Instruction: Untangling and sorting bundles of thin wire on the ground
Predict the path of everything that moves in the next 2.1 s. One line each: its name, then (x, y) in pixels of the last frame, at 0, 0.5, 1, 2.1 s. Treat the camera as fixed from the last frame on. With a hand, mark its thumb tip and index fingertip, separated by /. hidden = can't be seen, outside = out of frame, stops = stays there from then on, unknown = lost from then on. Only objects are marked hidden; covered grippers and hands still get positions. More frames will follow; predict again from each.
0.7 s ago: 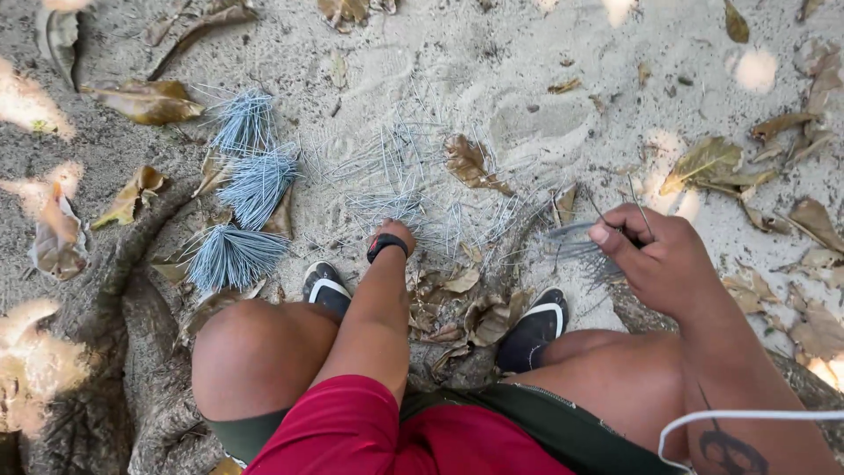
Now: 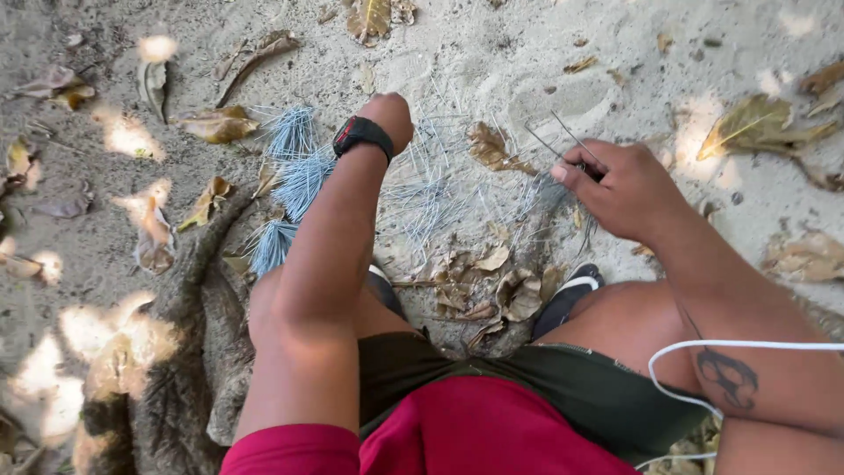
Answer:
left hand: (407, 126)/(394, 123) (437, 209)/(433, 197) (439, 204)/(434, 204) (482, 122)/(490, 99)
right hand: (564, 172)/(567, 171) (569, 177)/(572, 181) (560, 159)/(562, 169) (582, 166)/(577, 174)

